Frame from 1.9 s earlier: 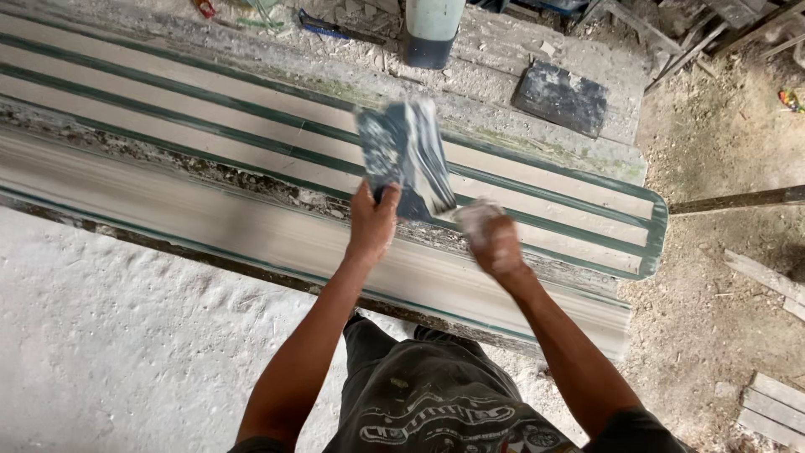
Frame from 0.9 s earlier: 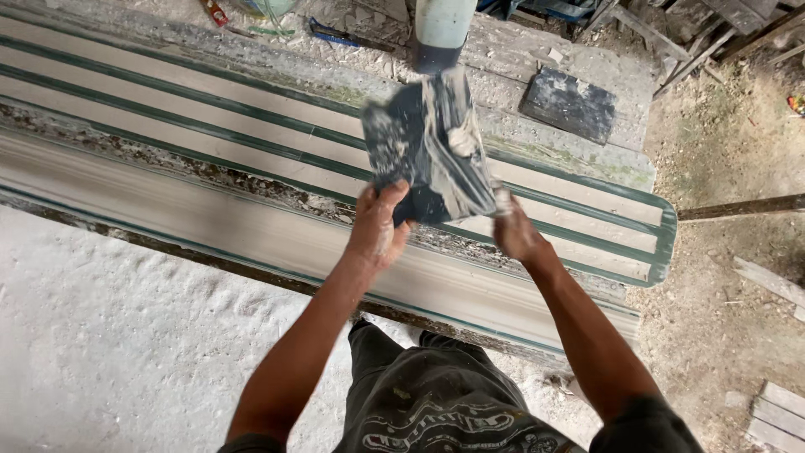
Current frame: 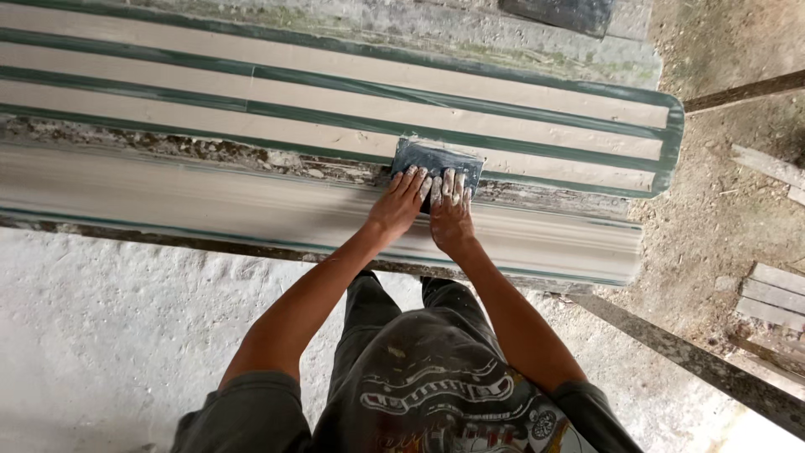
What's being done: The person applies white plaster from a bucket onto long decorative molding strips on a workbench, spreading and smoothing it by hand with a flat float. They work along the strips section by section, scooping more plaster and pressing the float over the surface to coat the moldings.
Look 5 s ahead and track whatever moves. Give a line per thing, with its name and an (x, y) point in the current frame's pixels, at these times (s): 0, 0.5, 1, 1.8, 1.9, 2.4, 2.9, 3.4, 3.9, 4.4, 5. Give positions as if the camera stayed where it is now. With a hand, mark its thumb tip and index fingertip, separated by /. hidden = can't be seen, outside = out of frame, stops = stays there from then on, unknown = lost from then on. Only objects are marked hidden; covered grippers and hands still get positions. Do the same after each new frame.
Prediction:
dark blue plaster-smeared flat float: (436, 171) (439, 179) (398, 115) (485, 178) (447, 178) (373, 173) (297, 144) (316, 178) (355, 131) (275, 99) (305, 92)
left hand: (411, 207)/(418, 188) (428, 198)/(436, 173) (432, 132)/(411, 118) (471, 205)/(476, 178) (424, 213)/(432, 188) (336, 204)/(342, 182) (292, 186)/(291, 176) (318, 216)/(317, 221) (387, 164)/(367, 141) (310, 113)/(282, 91) (330, 101)/(338, 123)
right hand: (434, 213)/(437, 188) (458, 192)/(459, 178) (428, 111)/(428, 109) (518, 207)/(499, 172) (460, 224)/(454, 179) (420, 133)/(397, 119) (462, 175)/(457, 156) (465, 144)/(478, 99) (399, 141)/(369, 122) (311, 95)/(301, 92) (326, 88)/(336, 78)

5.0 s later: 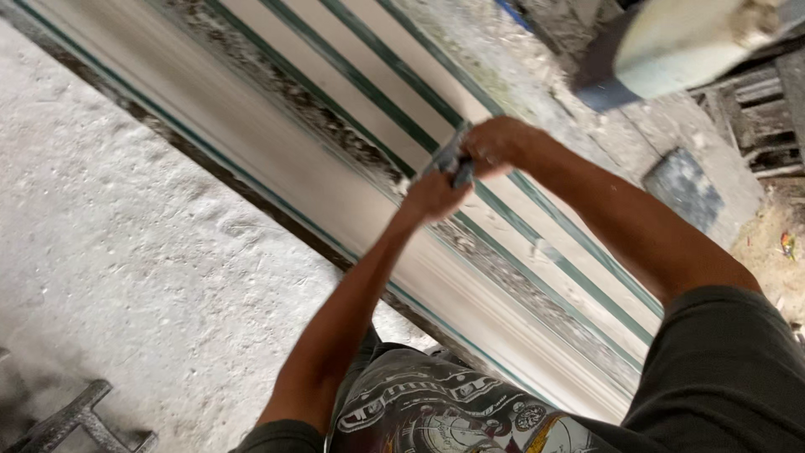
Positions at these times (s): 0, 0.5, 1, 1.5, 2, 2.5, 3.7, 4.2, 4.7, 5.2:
dark blue plaster-smeared flat float: (449, 156) (581, 285) (670, 391) (648, 405) (559, 348) (387, 295) outside outside outside outside
left hand: (474, 183)/(457, 195) (602, 312)/(578, 293) (664, 404)/(652, 387) (625, 412)/(620, 401) (533, 363)/(534, 352) (370, 356)/(355, 352) outside outside outside outside
right hand: (470, 165)/(480, 160) (606, 302)/(617, 299) (690, 398)/(681, 374) (704, 369)/(675, 348) (568, 360)/(562, 342) (453, 334)/(409, 291) (43, 9)/outside (181, 192)/(211, 160) (212, 254)/(248, 236) outside

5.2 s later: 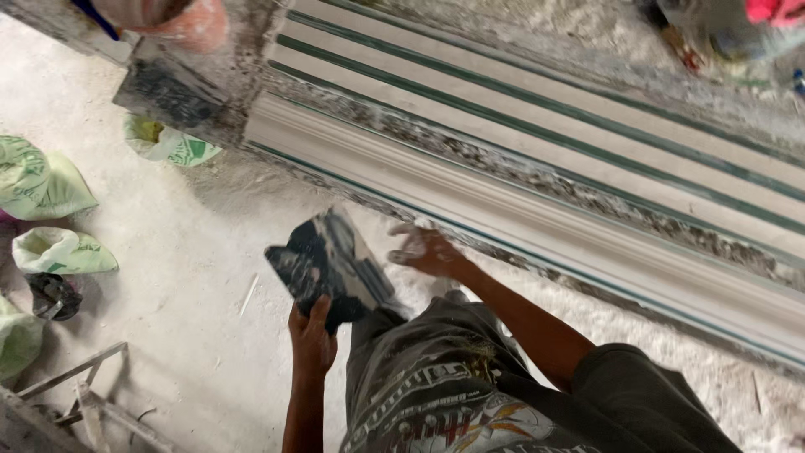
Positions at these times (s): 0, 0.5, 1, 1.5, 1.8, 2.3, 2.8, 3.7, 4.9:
dark blue plaster-smeared flat float: (330, 268) (217, 266) (216, 225) (309, 167) (400, 161) (400, 161) (402, 181) (326, 72) (350, 146)
left hand: (325, 301)/(325, 287) (199, 296)/(207, 278) (199, 248)/(203, 239) (290, 196)/(302, 170) (375, 193)/(388, 175) (375, 188)/(390, 173) (384, 189)/(394, 177) (352, 93)/(336, 80) (324, 164)/(325, 160)
right hand: (398, 256)/(405, 245) (271, 209)/(269, 198) (295, 197)/(301, 177) (273, 216)/(294, 149) (383, 189)/(398, 153) (387, 184)/(397, 161) (402, 204)/(404, 199) (353, 77)/(350, 81) (457, 164)/(411, 153)

